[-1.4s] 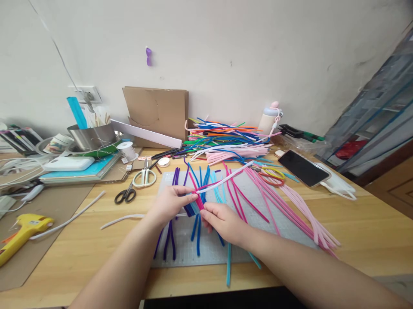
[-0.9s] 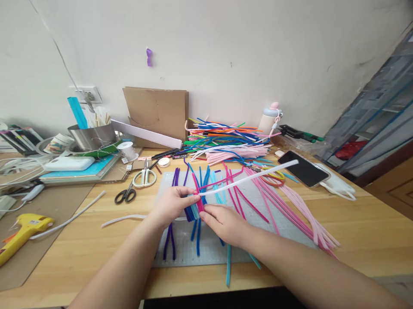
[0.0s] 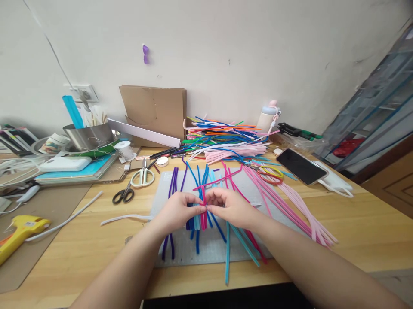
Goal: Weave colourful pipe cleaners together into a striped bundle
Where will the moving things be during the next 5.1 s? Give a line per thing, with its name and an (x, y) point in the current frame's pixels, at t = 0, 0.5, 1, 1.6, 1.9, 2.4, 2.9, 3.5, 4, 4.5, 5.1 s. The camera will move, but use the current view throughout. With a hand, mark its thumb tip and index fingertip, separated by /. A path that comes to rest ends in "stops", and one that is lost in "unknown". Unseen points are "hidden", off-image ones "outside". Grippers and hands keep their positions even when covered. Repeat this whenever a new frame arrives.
right hand: (207, 208)/(205, 205) (210, 207)/(206, 209) (205, 215)/(212, 216) (206, 213)/(211, 213) (205, 215)/(210, 215) (207, 215)/(208, 215) (211, 213)/(209, 214) (211, 213)/(209, 213) (206, 205)/(209, 210) (206, 203)/(211, 204) (207, 205)/(209, 205)

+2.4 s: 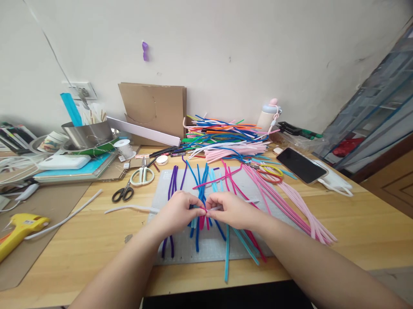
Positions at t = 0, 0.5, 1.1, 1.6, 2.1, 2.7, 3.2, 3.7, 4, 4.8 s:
left hand: (204, 211)/(205, 214) (203, 211)/(203, 216) (204, 210)/(203, 215) (205, 203)/(203, 207) (203, 203)/(204, 204) stops
right hand: (207, 214)/(208, 214) (210, 212)/(209, 213) (211, 211)/(209, 211) (206, 204)/(208, 209) (206, 201)/(210, 203) stops

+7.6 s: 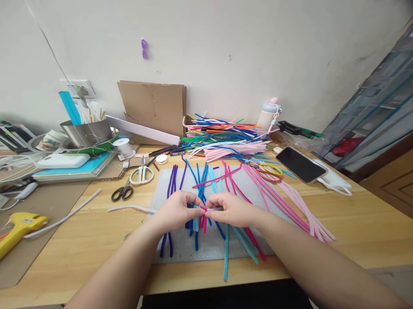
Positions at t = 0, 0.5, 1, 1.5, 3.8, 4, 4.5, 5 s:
striped pipe cleaner bundle on a white stem: (198, 221) (198, 221) (196, 221) (195, 221) (195, 201) stops
scissors with red and yellow handles: (266, 170) (266, 170) (266, 170) (266, 170) (246, 179) (234, 192) (231, 189) (229, 190)
left hand: (203, 211)/(205, 212) (206, 210)/(205, 209) (204, 208)/(203, 208) (204, 208)/(203, 208) (199, 188)/(197, 188) (197, 187)/(196, 187) stops
right hand: (207, 215)/(212, 216) (205, 209)/(213, 213) (205, 210)/(209, 215) (204, 211)/(211, 214) (241, 188)/(250, 182) (230, 201)/(238, 192) (228, 196)/(238, 189) (225, 199)/(235, 190)

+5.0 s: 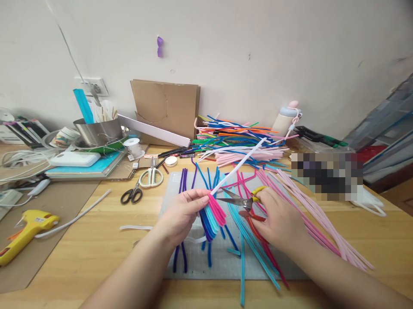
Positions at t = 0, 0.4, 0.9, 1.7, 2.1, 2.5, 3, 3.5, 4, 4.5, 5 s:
scissors with red and yellow handles: (250, 203) (246, 206) (245, 204) (245, 202) (240, 200) (240, 201) (239, 203) stops
right hand: (242, 211)/(254, 202) (240, 214)/(251, 205) (239, 210)/(250, 201) (243, 205)/(252, 198) (237, 206)/(243, 199) (238, 205)/(246, 202) (238, 203)/(245, 204) (234, 204)/(241, 201) stops

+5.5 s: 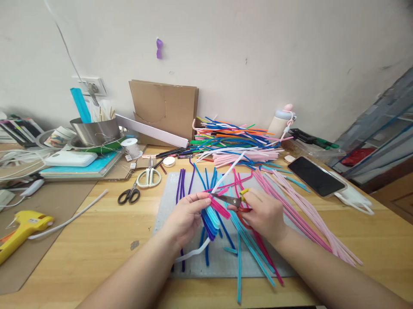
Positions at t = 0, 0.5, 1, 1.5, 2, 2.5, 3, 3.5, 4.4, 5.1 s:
striped pipe cleaner bundle on a white stem: (212, 215) (205, 205) (213, 212) (215, 220) (214, 226) (215, 227) (215, 223) (215, 224) (213, 213) (213, 205)
scissors with red and yellow handles: (238, 203) (266, 188) (276, 192) stops
left hand: (214, 201)/(211, 197) (208, 199)/(209, 192) (214, 212)/(220, 212) (218, 215)/(216, 215) (219, 217)/(216, 221) (219, 219)/(217, 221) (219, 218)/(218, 216) (217, 209)/(217, 212) (216, 202)/(210, 204) (212, 196)/(208, 197)
right hand: (234, 204)/(244, 206) (267, 191)/(273, 195) (220, 212)/(220, 217) (225, 215)/(224, 220) (224, 218)/(231, 224) (224, 223)/(223, 222) (220, 217)/(223, 223) (224, 213)/(229, 220) (229, 201)/(223, 195) (216, 213)/(221, 222)

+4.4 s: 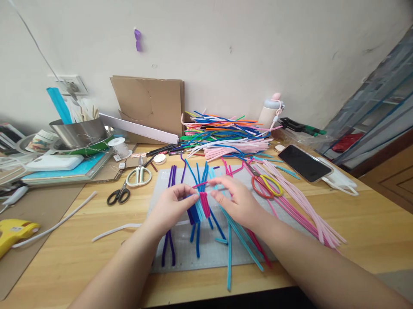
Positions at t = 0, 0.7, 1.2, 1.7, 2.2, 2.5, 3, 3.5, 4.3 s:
striped pipe cleaner bundle on a white stem: (199, 207) (200, 198) (206, 208) (204, 216) (205, 217) stops
left hand: (202, 196)/(197, 198) (197, 190)/(194, 191) (204, 197)/(204, 197) (208, 200)/(204, 200) (209, 202)/(206, 204) (210, 202)/(206, 206) (208, 205)/(207, 200) (210, 209)/(207, 209) (210, 202)/(207, 203)
right hand: (214, 194)/(210, 188) (203, 206)/(209, 215) (212, 186)/(210, 194) (206, 194)/(209, 195) (206, 196)/(207, 197) (207, 195)/(207, 198) (208, 194)/(209, 197) (208, 197)/(214, 202) (208, 196)/(212, 198)

